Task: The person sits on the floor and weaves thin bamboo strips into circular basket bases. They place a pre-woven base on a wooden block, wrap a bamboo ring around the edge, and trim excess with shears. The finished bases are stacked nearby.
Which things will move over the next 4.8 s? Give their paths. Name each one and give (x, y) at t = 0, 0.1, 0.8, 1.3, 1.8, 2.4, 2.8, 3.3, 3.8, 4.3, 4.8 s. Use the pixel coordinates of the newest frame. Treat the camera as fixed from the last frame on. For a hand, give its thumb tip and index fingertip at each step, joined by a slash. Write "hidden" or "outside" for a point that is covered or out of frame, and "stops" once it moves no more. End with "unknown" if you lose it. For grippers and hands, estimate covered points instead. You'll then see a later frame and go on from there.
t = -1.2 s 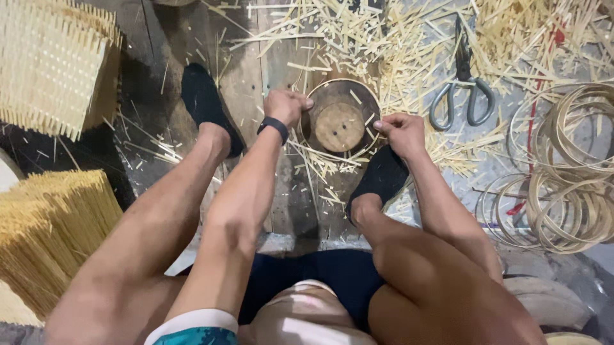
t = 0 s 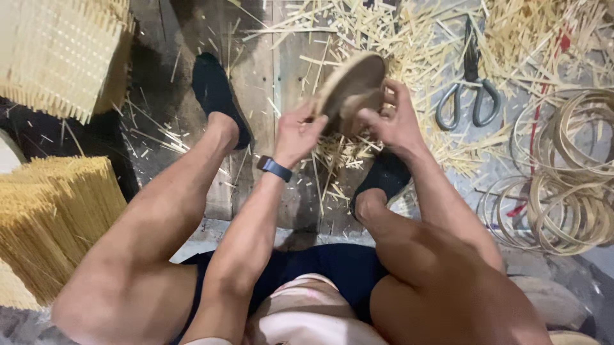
round dark wooden block: (355, 96) (364, 91) (452, 91) (454, 110) (447, 105) (439, 94) (382, 85) (357, 84) (337, 86) hidden hidden
round woven bamboo basket base: (345, 86) (354, 81) (321, 85) (329, 50) outside outside outside outside stops
square woven bamboo mat: (56, 53) (56, 53) (56, 53) (56, 53) (56, 53) (56, 53) (56, 53) (41, 37) (1, 46) (334, 78) (348, 90)
left hand: (326, 117)/(320, 106) (343, 105)/(334, 83) (287, 51)/(284, 51) (314, 100)/(327, 84) outside outside outside (116, 72)/(55, 41) (33, 74)/(41, 83) (308, 132)/(319, 117) (311, 94)/(305, 87)
right hand: (358, 116)/(391, 81) (352, 115)/(386, 86) (448, 97)/(478, 79) (433, 113)/(481, 89) (429, 112)/(479, 88) (438, 97)/(475, 73) (394, 91)/(403, 52) (405, 77)/(389, 79) (384, 109)/(382, 102) (399, 85)/(382, 81) (379, 93)/(391, 85)

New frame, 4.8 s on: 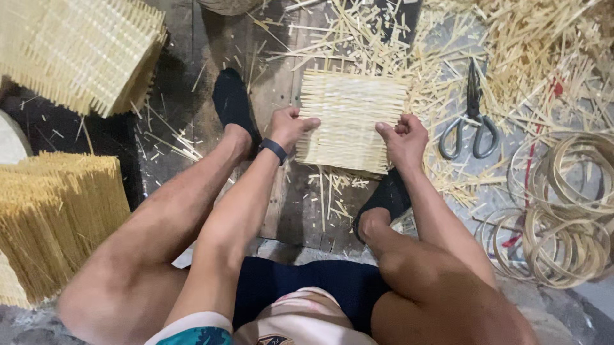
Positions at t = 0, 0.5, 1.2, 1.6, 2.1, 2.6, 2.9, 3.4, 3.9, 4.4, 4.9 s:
square woven bamboo mat: (351, 121) (333, 116) (352, 124) stops
thin bamboo ring: hidden hidden (530, 165) (489, 136) (384, 114) (424, 150) (428, 115) (384, 210) (392, 204) (375, 159) (350, 113)
tall stack of round basket bases: (230, 6) (230, 6) outside outside outside outside outside outside outside outside hidden
left hand: (316, 121)/(311, 115) (290, 114)/(273, 104) outside/(231, 3) outside (328, 68)/(339, 82) (344, 94)/(351, 119) (333, 115)/(366, 112) (346, 131)/(371, 127) (357, 111)/(373, 147) (321, 89)/(321, 115) (302, 101)/(303, 101)
right hand: (379, 126)/(390, 120) (505, 137)/(528, 131) (501, 192)/(508, 195) (507, 171)/(500, 177) (465, 69)/(434, 84) (526, 60)/(519, 102) (559, 56)/(510, 79) (366, 160)/(373, 153) (365, 148)/(377, 137) (454, 106)/(450, 145) (393, 118)/(398, 112)

